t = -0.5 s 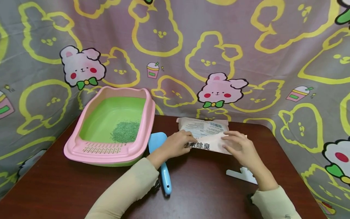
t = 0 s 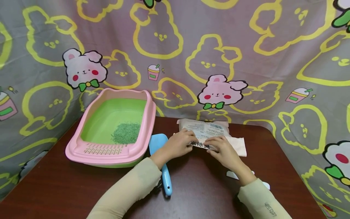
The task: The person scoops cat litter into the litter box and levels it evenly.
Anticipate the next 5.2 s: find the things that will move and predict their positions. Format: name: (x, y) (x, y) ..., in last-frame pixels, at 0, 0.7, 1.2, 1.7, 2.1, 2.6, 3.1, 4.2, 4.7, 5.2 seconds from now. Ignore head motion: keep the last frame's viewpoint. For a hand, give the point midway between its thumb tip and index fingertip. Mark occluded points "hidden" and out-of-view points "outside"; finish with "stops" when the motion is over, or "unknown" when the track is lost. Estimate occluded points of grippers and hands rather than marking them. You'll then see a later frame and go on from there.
white bag sealing clip: (245, 177) (245, 177) (245, 177) (245, 177) (245, 177) (245, 177) (245, 177) (245, 173) (259, 161) (260, 157)
left hand: (196, 145) (196, 146) (187, 143) (184, 143) (179, 142) (179, 144) stops
right hand: (205, 148) (217, 150) (232, 152) (237, 153) (239, 153) (240, 153) (248, 173) (247, 172) (261, 164) (266, 161)

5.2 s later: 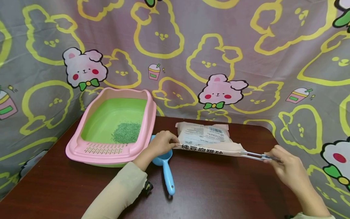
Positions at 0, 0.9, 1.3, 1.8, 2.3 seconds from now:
white bag sealing clip: (261, 157) (247, 153) (239, 152) (228, 150) hidden
right hand: (266, 161) (250, 155) (242, 155) (231, 152) unknown

